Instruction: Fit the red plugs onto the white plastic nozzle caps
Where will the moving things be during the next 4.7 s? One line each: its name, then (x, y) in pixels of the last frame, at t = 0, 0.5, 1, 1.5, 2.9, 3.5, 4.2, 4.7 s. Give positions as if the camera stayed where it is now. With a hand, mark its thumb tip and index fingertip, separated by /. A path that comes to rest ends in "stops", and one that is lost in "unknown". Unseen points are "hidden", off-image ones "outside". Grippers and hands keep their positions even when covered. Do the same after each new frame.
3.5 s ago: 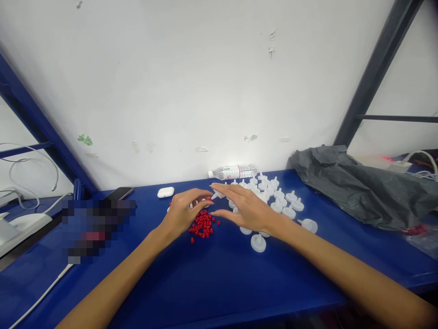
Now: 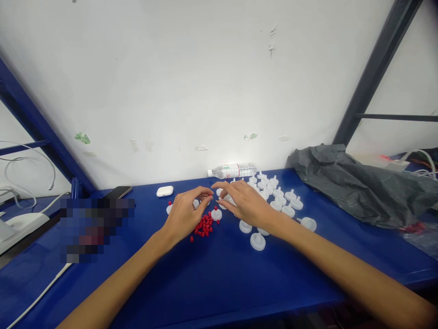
white nozzle cap: (221, 193) (226, 199) (220, 199) (213, 200) (209, 208) stops
white nozzle cap: hidden hidden hidden hidden (232, 200) (221, 193) (220, 197) hidden
left hand: (211, 198)/(214, 197) (218, 201)/(220, 201) (219, 202)/(217, 188) (222, 208)/(223, 195) (202, 208)/(202, 213) (213, 196)/(217, 196) (213, 198)/(221, 196) (218, 202)/(221, 209)
right hand: (219, 202)/(212, 190) (218, 203)/(213, 193) (221, 204)/(211, 202) (221, 208)/(208, 207) (228, 201)/(228, 200) (220, 196)/(218, 191) (223, 202)/(218, 196) (219, 208)/(208, 200)

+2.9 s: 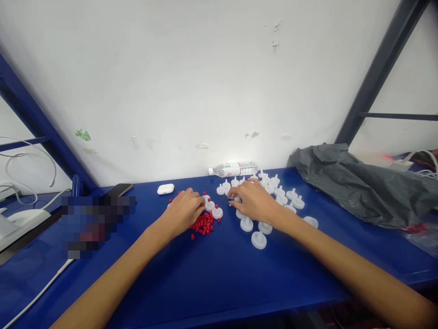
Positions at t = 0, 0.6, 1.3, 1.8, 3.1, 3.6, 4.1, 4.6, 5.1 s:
white nozzle cap: (233, 198) (223, 191) (222, 195) hidden (225, 208) stops
white nozzle cap: hidden hidden hidden hidden (235, 197) (222, 191) (216, 197) stops
small red plug: hidden (214, 193) (216, 194) hidden (225, 200) hidden hidden hidden hidden
left hand: (203, 206)/(203, 211) (214, 194)/(218, 194) (214, 196)/(222, 194) (220, 200)/(222, 207) (208, 214)/(206, 216) (210, 199)/(213, 200) (215, 191)/(212, 194) (214, 192)/(210, 197) (208, 193)/(217, 200)
right hand: (229, 200)/(229, 198) (221, 194)/(219, 189) (224, 200)/(219, 194) (220, 206)/(210, 197) (231, 197)/(230, 196) (222, 198)/(219, 195) (224, 202)/(214, 205) (226, 201)/(214, 205) (224, 207)/(210, 209)

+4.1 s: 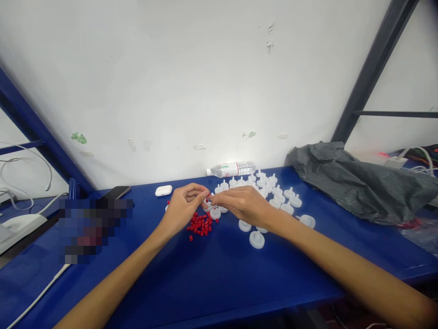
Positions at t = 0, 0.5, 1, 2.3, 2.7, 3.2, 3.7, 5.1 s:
small red plug: (209, 195) (208, 198) (206, 199) (215, 184) (214, 190) (214, 198) hidden hidden
left hand: (212, 191)/(209, 195) (211, 193)/(208, 197) (205, 194)/(214, 201) (200, 193)/(205, 192) (189, 203)/(189, 208) (186, 209)/(187, 213) (192, 206)/(193, 210) (215, 197)/(216, 198)
right hand: (222, 202)/(212, 206) (224, 202)/(212, 206) (221, 207)/(207, 210) (223, 199)/(205, 188) (219, 204)/(210, 189) (222, 197)/(217, 198) (220, 203)/(216, 206) (220, 201)/(218, 204)

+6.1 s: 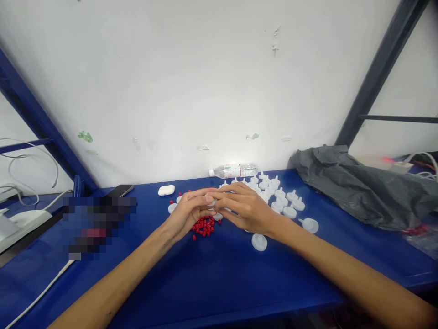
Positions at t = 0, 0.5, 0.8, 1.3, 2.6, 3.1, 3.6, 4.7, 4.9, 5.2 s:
white nozzle cap: (209, 198) (181, 183) (171, 187) (172, 192) hidden hidden hidden hidden hidden hidden
white nozzle cap: hidden hidden hidden hidden (228, 188) (223, 194) (221, 198) (216, 201) (217, 205) (217, 179)
small red plug: hidden hidden hidden hidden hidden (204, 195) (212, 197) hidden hidden (219, 172)
left hand: (214, 199)/(222, 193) (190, 185)/(190, 180) (178, 183)/(179, 184) (174, 192)/(178, 194) (194, 213)/(197, 214) (203, 196)/(205, 194) (213, 198)/(212, 197) (221, 208)/(226, 201) (222, 207)/(226, 202) (201, 188)/(204, 197)
right hand: (220, 209)/(216, 211) (227, 191)/(220, 189) (230, 190)/(224, 189) (231, 187)/(226, 188) (231, 186)/(226, 189) (223, 200)/(216, 192) (222, 205)/(214, 195) (219, 208)/(210, 200) (220, 208)/(209, 200) (216, 177)/(215, 176)

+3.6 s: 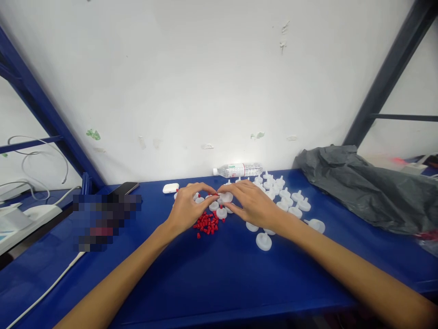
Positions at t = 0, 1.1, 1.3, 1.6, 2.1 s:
white nozzle cap: (226, 196) (221, 199) (222, 203) (222, 177) (213, 189)
small red plug: (217, 196) hidden hidden (224, 171) (213, 184)
left hand: (218, 196)/(217, 195) (226, 206)/(231, 199) (228, 205)/(231, 201) (205, 187)/(208, 195) (189, 192)/(187, 200)
right hand: (226, 204)/(219, 194) (224, 207)/(216, 198) (225, 206)/(214, 198) (221, 175)/(220, 174) (211, 182)/(213, 182)

